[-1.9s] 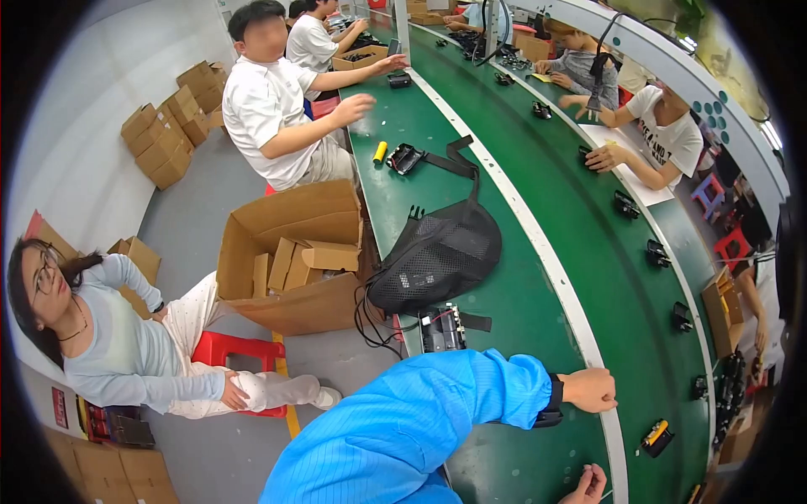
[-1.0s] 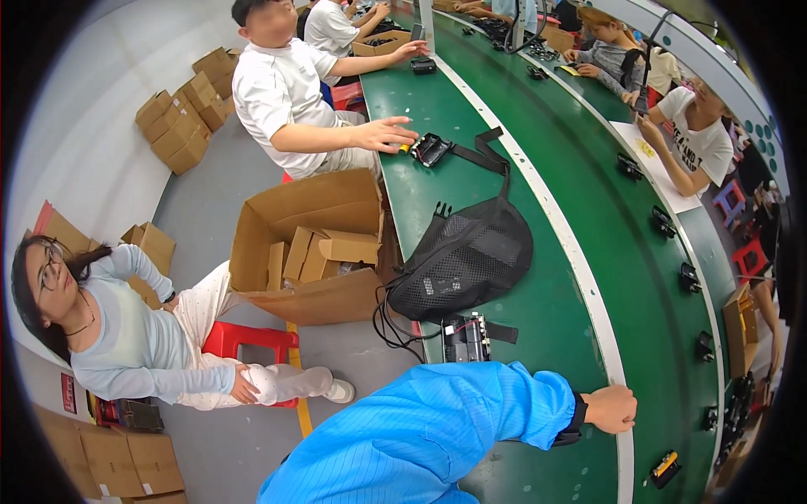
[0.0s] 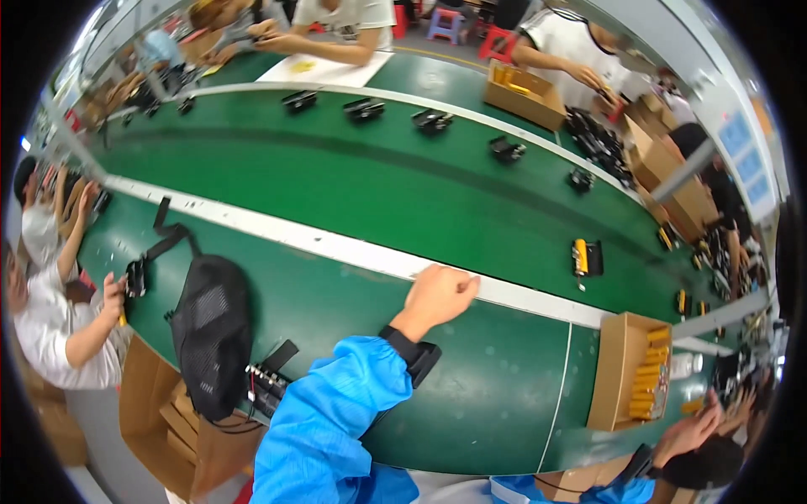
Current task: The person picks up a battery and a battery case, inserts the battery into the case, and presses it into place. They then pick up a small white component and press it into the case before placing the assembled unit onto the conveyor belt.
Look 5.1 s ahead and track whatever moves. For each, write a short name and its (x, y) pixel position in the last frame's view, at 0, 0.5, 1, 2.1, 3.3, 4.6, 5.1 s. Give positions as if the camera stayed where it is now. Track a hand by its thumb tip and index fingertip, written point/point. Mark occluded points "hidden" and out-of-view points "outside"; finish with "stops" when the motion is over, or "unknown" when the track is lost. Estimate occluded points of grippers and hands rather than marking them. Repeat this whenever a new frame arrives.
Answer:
yellow cylindrical battery: (692, 406) (536, 283) hidden (471, 275) hidden hidden (529, 390)
black battery case: (507, 150) (507, 150) (526, 156) (402, 228) (352, 286) stops
black battery case: (432, 121) (432, 121) (432, 121) (432, 121) (492, 140) (490, 304) (482, 305)
left hand: (479, 282)/(460, 296) (477, 278)/(464, 287) (483, 276)/(468, 288) (477, 312)/(466, 307) (445, 255)/(431, 225) (492, 317)/(498, 269) (522, 354)/(519, 325)
right hand: (719, 411)/(717, 399) (547, 237)/(548, 244) (526, 160)/(522, 166) (429, 235)/(444, 243) (492, 152)/(497, 150) (512, 305)/(508, 294) (530, 352)/(512, 350)

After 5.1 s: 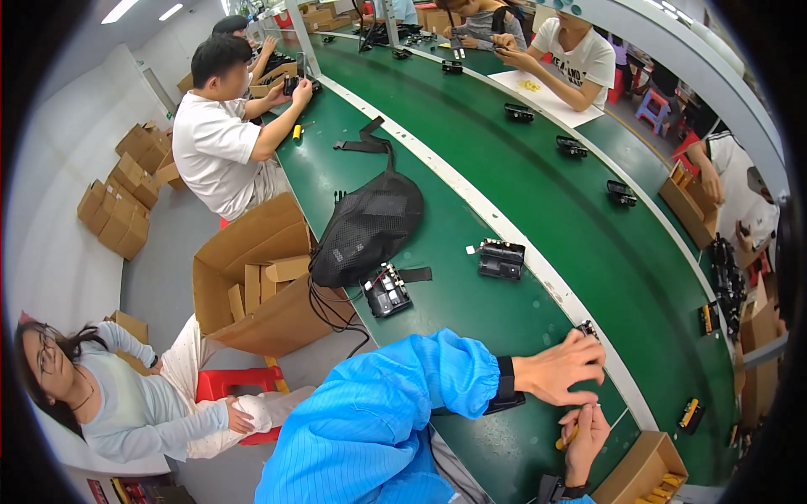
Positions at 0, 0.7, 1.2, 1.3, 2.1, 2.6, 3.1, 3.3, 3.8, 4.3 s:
black battery case: (585, 335) (590, 343) (580, 352) (576, 358) (572, 383) (580, 389) stops
left hand: (586, 398)/(599, 373) (579, 393)/(585, 391) (573, 350)/(591, 331) (568, 357)/(586, 336) (562, 384)/(580, 357) (567, 389)/(582, 363) (569, 389)/(578, 370) stops
right hand: (589, 405)/(578, 396) (584, 403)/(578, 401) (580, 403)/(574, 402) (582, 402)/(577, 401) (587, 396)/(579, 396) (584, 385)/(586, 383) stops

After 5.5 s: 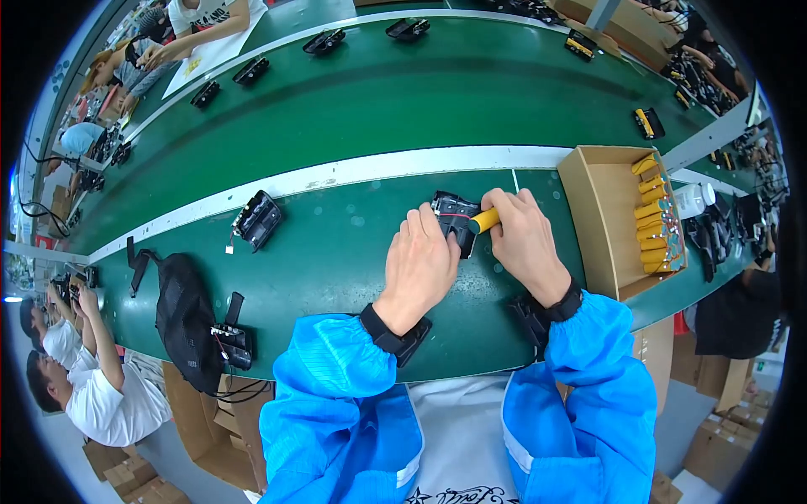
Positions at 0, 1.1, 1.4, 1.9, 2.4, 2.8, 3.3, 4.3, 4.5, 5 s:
yellow cylindrical battery: (489, 218) (461, 192) (465, 203) (476, 207) (464, 196) (457, 199) (468, 203) (499, 86) (478, 81) (484, 87)
black battery case: (455, 220) (450, 209) (454, 207) (467, 205) (461, 204) (459, 205) (465, 207) (508, 95) (488, 89) (492, 89)
yellow cylindrical battery: hidden hidden hidden hidden hidden hidden hidden hidden (668, 232) (541, 295)
left hand: (450, 239)/(428, 210) (448, 242)/(423, 212) (432, 255)/(429, 211) (427, 253)/(438, 232) (426, 253)/(435, 228) (414, 251)/(426, 217) (441, 226)/(424, 215) (452, 117)/(428, 125) (447, 108)/(418, 110) (406, 49)/(411, 41)
right hand: (503, 223)/(486, 205) (449, 228)/(446, 207) (451, 246)/(441, 226) (452, 246)/(446, 223) (440, 245)/(449, 209) (435, 247)/(446, 201) (430, 250)/(447, 192) (661, 241)/(664, 235) (704, 239)/(695, 236) (549, 258)/(546, 264)

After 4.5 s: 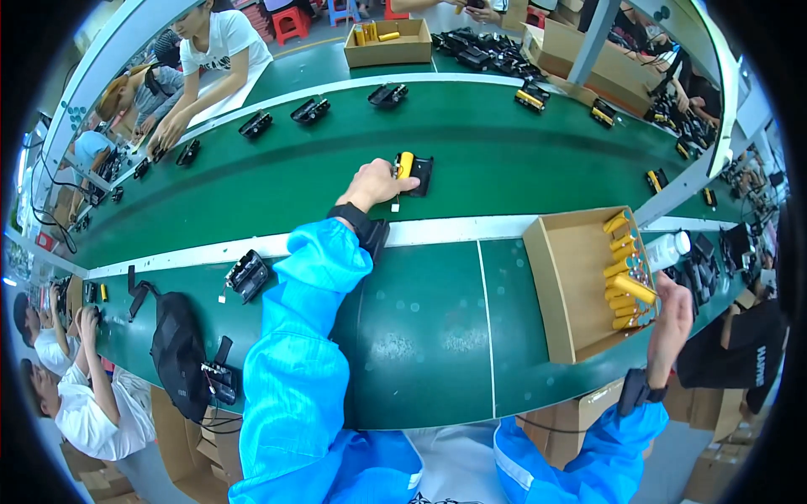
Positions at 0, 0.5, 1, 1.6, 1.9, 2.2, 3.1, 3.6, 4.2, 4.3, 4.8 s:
yellow cylindrical battery: (634, 289) (483, 362) (492, 354) (470, 368) (450, 367) (407, 343) (426, 340) (428, 331) (440, 306) (430, 303) (416, 300)
black battery case: (387, 96) (387, 96) (359, 143) (376, 299) (400, 299) (401, 294) (409, 296) (406, 300) (412, 298) (412, 296) (401, 297)
left hand: (409, 177)/(384, 177) (380, 114)/(386, 105) (360, 159)/(358, 150) (373, 294)/(385, 273) (389, 308)/(385, 274) (399, 309)/(388, 279) (407, 310)/(392, 293) (400, 316)/(386, 290) (409, 318)/(390, 298) (408, 320)/(391, 297) (376, 329)/(387, 297)
right hand: (675, 292)/(665, 289) (493, 326)/(490, 332) (499, 311)/(495, 318) (478, 324)/(470, 332) (446, 318)/(439, 327) (409, 297)/(412, 292) (408, 296)/(410, 288) (437, 346)/(433, 328) (426, 325)/(429, 302) (415, 325)/(418, 301) (404, 325)/(399, 303)

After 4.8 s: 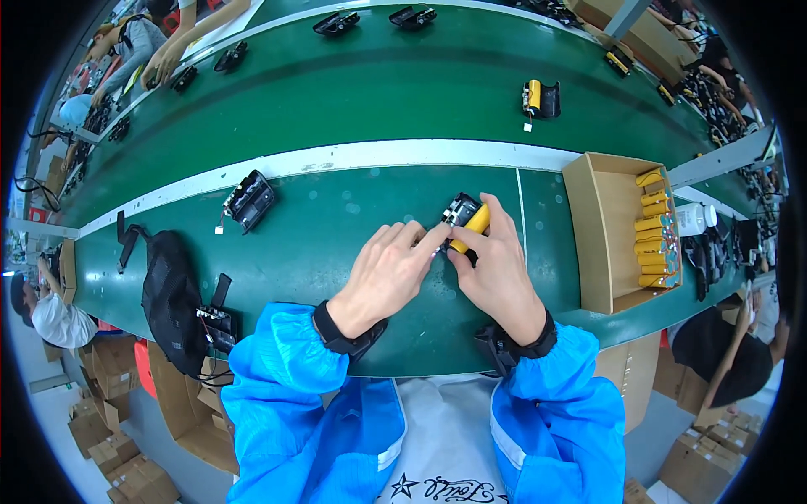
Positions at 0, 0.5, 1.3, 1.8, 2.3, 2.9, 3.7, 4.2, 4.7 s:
yellow cylindrical battery: (472, 227) (462, 219) (450, 219) (467, 211) (487, 222) (515, 236) (511, 114) (512, 95) (512, 95)
black battery case: (463, 222) (457, 219) (451, 222) (466, 221) (486, 229) (522, 235) (519, 125) (520, 98) (520, 98)
yellow cylindrical battery: hidden hidden hidden hidden hidden hidden hidden (708, 253) (589, 265)
black battery case: (335, 24) (335, 24) (335, 24) (335, 24) (335, 24) (335, 24) (335, 24) (435, 18) (461, 55)
left hand: (426, 258)/(443, 221) (424, 256)/(439, 230) (409, 252)/(420, 212) (442, 233)/(418, 218) (421, 241)/(412, 212) (402, 242)/(415, 193) (470, 135)/(450, 117) (438, 35)/(415, 26) (428, 74)/(427, 56)
right hand: (455, 255)/(454, 229) (450, 248)/(455, 218) (434, 249)/(449, 194) (430, 252)/(451, 191) (431, 252)/(443, 198) (438, 245)/(452, 197) (654, 196)/(660, 199) (733, 256)/(727, 244) (601, 211)/(583, 214)

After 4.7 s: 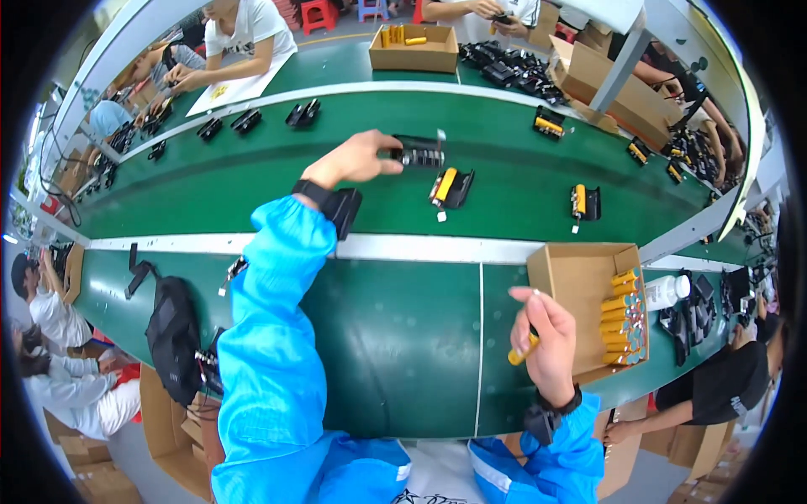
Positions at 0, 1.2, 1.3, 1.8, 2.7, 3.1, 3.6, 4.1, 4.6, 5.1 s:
yellow cylindrical battery: (523, 349) (441, 319) (439, 316) hidden hidden hidden hidden hidden (424, 304) (382, 296)
black battery case: (419, 152) (396, 297) (404, 299) (405, 299) (405, 295) (401, 293) (395, 296) (391, 293) (392, 302) (386, 291)
left hand: (397, 168)/(399, 150) (387, 309)/(360, 283) (393, 312)/(372, 285) (394, 316)/(381, 280) (394, 318)/(385, 283) (389, 318)/(383, 284) (389, 318)/(380, 285) (386, 317)/(376, 283) (381, 313)/(366, 282) (381, 314)/(366, 282)
right hand: (538, 298)/(520, 302) (414, 306)/(414, 308) (411, 301)/(414, 299) (398, 304)/(398, 295) (400, 302)/(394, 298) (398, 300)/(393, 298) (390, 302)/(387, 299) (384, 302)/(382, 293) (425, 318)/(425, 294) (371, 319)/(373, 295)

